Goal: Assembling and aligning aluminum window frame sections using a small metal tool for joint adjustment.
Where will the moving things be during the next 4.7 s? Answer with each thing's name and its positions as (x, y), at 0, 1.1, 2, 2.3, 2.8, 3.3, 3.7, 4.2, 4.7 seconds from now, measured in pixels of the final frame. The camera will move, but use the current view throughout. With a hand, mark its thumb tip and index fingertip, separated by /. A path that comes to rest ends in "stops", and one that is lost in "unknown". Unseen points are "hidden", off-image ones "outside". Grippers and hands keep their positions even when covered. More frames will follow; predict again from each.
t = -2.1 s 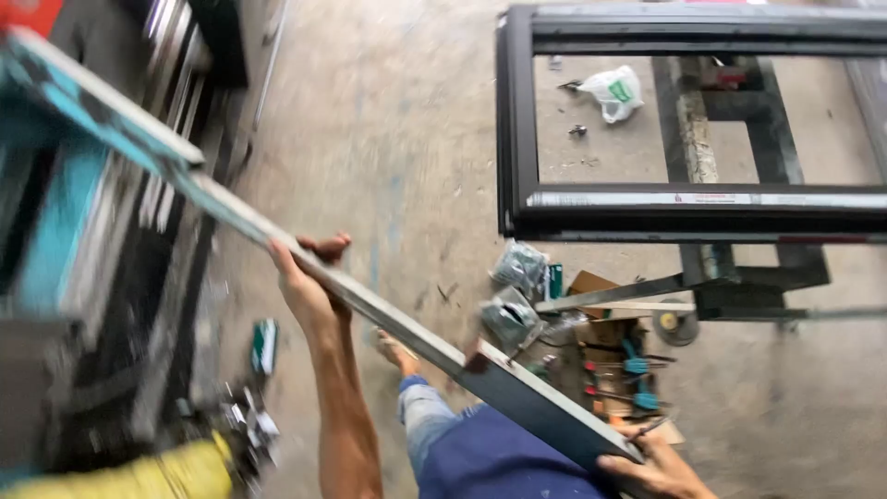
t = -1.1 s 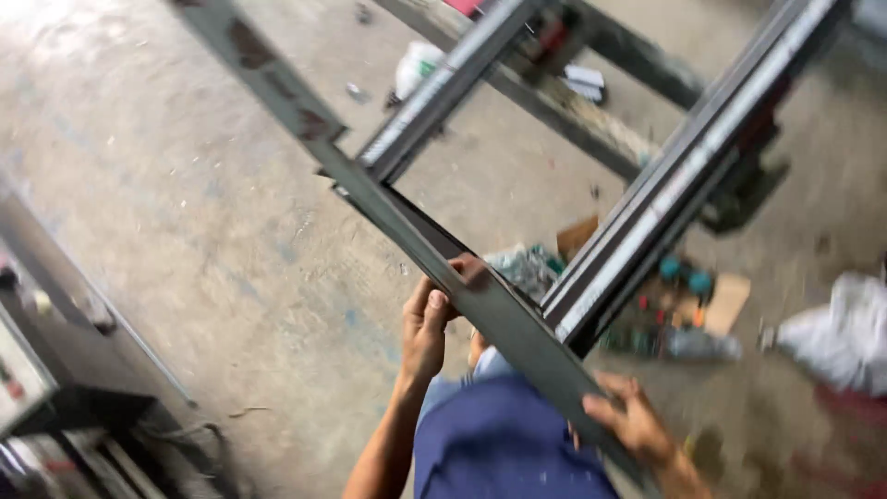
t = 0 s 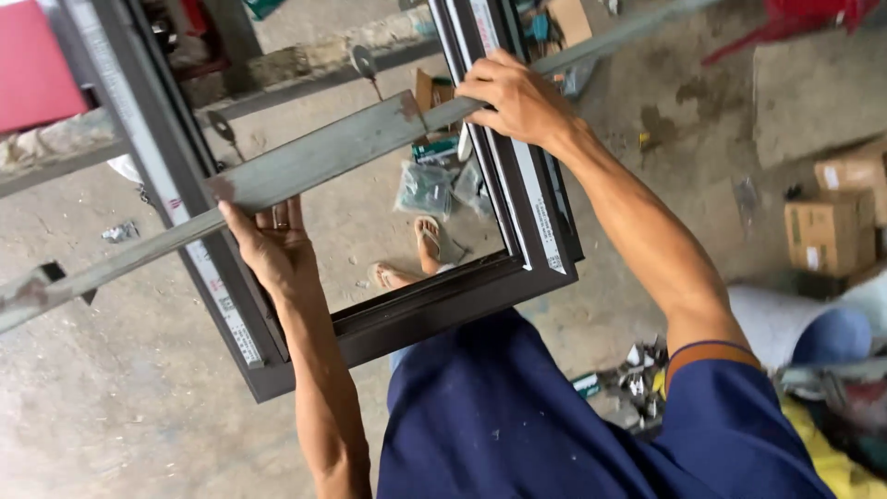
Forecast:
small dark hex key: hidden hidden hidden (506, 253) (501, 240) (496, 225) (506, 230) (482, 227) hidden
left hand: (224, 210)/(232, 182) (510, 269)/(510, 266) (529, 270)/(526, 269) (503, 245)/(505, 246) (495, 234)/(495, 233) (482, 231)/(495, 223) (499, 239)/(506, 228) (493, 230)/(481, 231) (666, 184)/(666, 169)
right hand: (471, 122)/(462, 95) (555, 217)/(554, 213) (567, 230)/(565, 224) (566, 231)/(565, 225) (564, 229)/(562, 224) (581, 242)/(574, 236) (663, 303)/(657, 301) (681, 305)/(672, 306) unknown

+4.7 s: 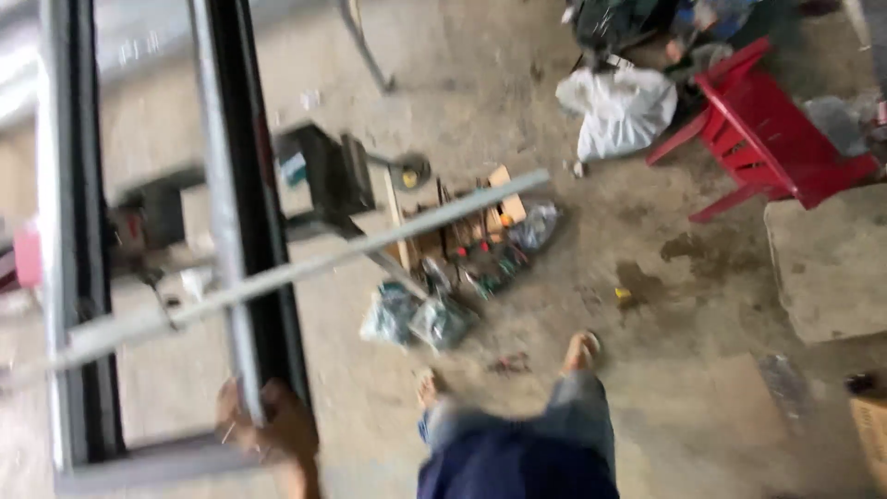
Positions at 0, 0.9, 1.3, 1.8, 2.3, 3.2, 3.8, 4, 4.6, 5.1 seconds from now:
left hand: (264, 393)/(243, 382) (545, 349)/(539, 355) (549, 271)/(546, 278) (551, 174)/(552, 183) (451, 100)/(461, 113) outside outside outside outside outside

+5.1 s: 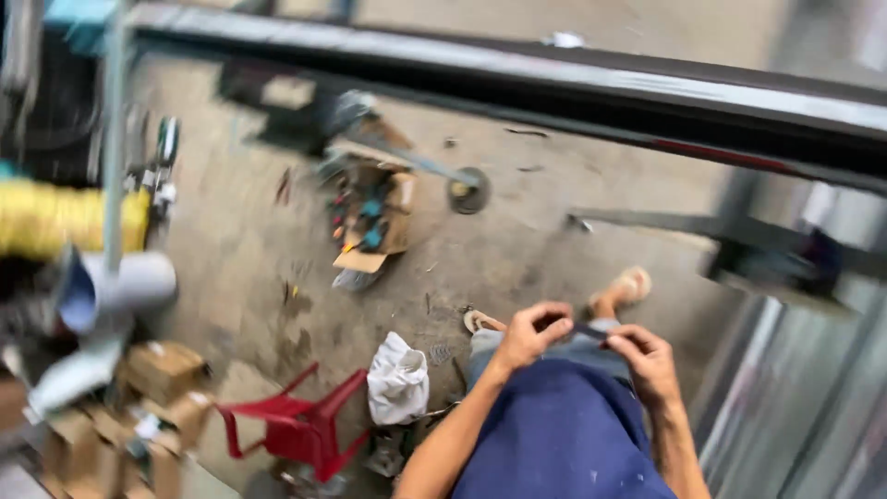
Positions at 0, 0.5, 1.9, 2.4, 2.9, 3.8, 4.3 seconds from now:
flat silver blade: (588, 331) (276, 373) outside outside outside outside outside
left hand: (571, 325)/(569, 313) (267, 387)/(274, 382) outside outside outside outside outside
right hand: (609, 340)/(609, 337) (499, 339)/(507, 350) outside outside outside outside outside

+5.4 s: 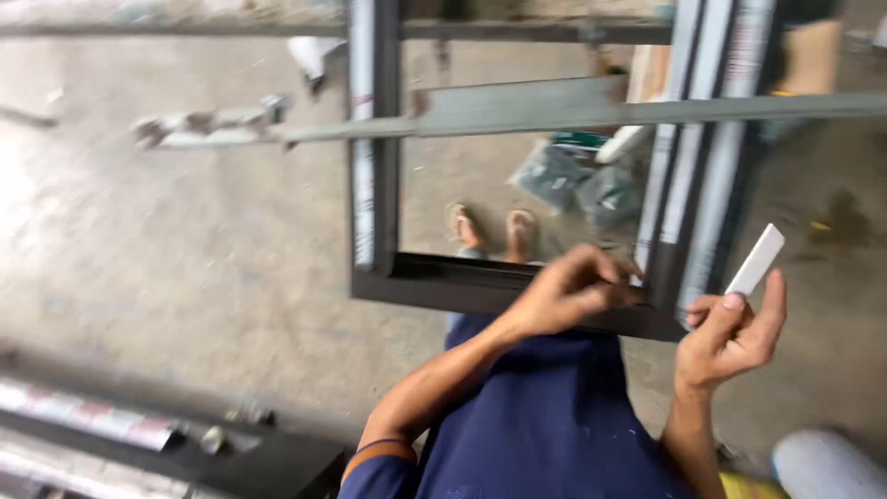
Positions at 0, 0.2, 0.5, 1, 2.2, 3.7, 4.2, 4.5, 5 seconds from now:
flat silver blade: (755, 262) (653, 247) (570, 233) (599, 242) (593, 235) (591, 237) (599, 235) (617, 242) (614, 248)
left hand: (607, 290)/(602, 287) (409, 262)/(417, 257) (399, 259)/(402, 258) (407, 267)/(413, 260) (391, 269)/(387, 272) (382, 257)/(379, 262) (379, 255)/(370, 255) (379, 247)/(384, 238) (390, 256)/(390, 253)
right hand: (735, 301)/(771, 278) (649, 284)/(668, 257) (567, 266)/(581, 242) (580, 270)/(606, 252) (582, 268)/(597, 247) (579, 269)/(590, 248) (584, 265)/(601, 247) (601, 263)/(618, 249) (606, 259)/(621, 246)

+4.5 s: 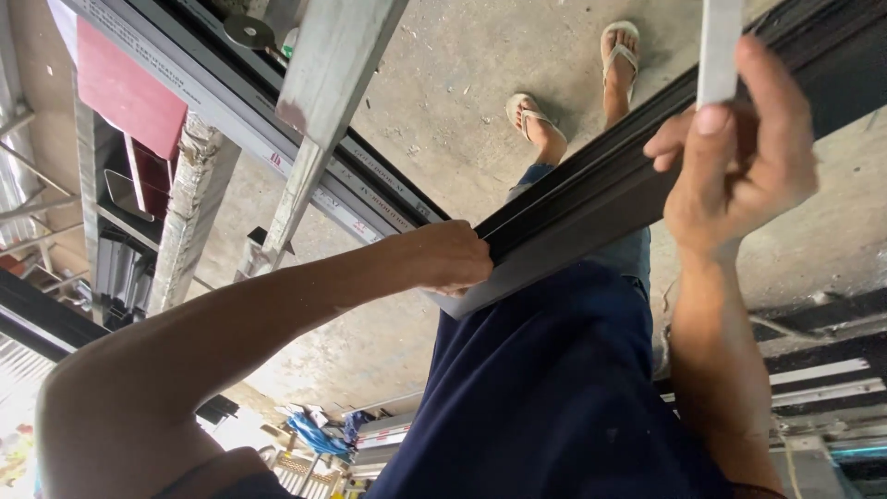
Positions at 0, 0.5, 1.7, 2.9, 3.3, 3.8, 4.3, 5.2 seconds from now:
flat silver blade: (719, 50) (721, 71) (750, 76) (759, 76) (765, 80) (768, 80) (766, 95) (766, 96)
left hand: (452, 275)/(441, 274) (462, 285)/(462, 277) (469, 272)/(459, 272) (456, 275)/(461, 255) (448, 272)/(464, 261) (462, 288)/(450, 276) (438, 259)/(439, 276) (467, 277)/(450, 274)
right hand: (716, 114)/(734, 58) (718, 108)/(734, 50) (741, 125)/(766, 66) (750, 120)/(770, 59) (758, 117)/(776, 54) (756, 127)/(783, 63) (763, 113)/(787, 50) (764, 112)/(784, 49)

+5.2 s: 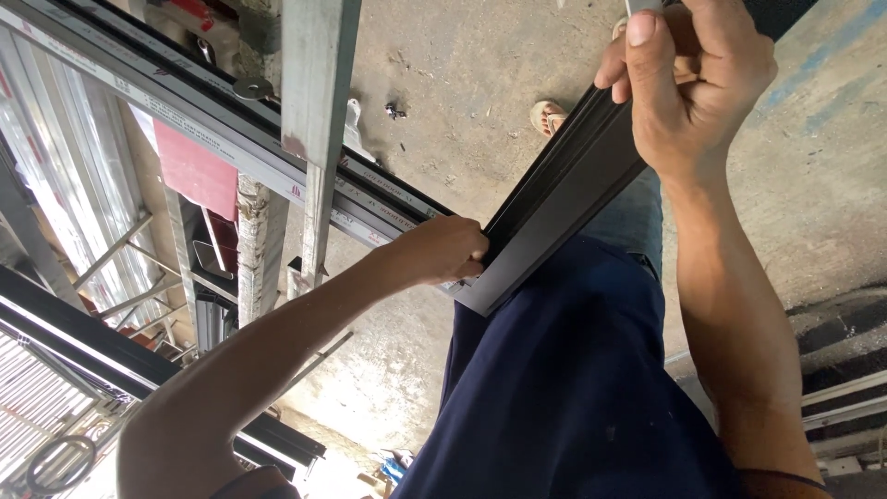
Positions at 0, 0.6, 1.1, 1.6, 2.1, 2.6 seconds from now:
small dark hex key: (464, 281) (441, 227) (452, 213) (450, 215) (445, 206) (458, 301)
flat silver blade: (643, 6) (625, 9) hidden hidden hidden (578, 238)
left hand: (480, 270)/(463, 269) (436, 199)/(430, 203) (446, 178)/(449, 182) (443, 181)/(447, 184) (438, 177)/(443, 179) (439, 266)/(442, 262)
right hand: (643, 19)/outside (633, 32)/outside (467, 296)/(430, 283) (479, 293)/(430, 281) (481, 282)/(434, 266) (597, 280)/(589, 245)

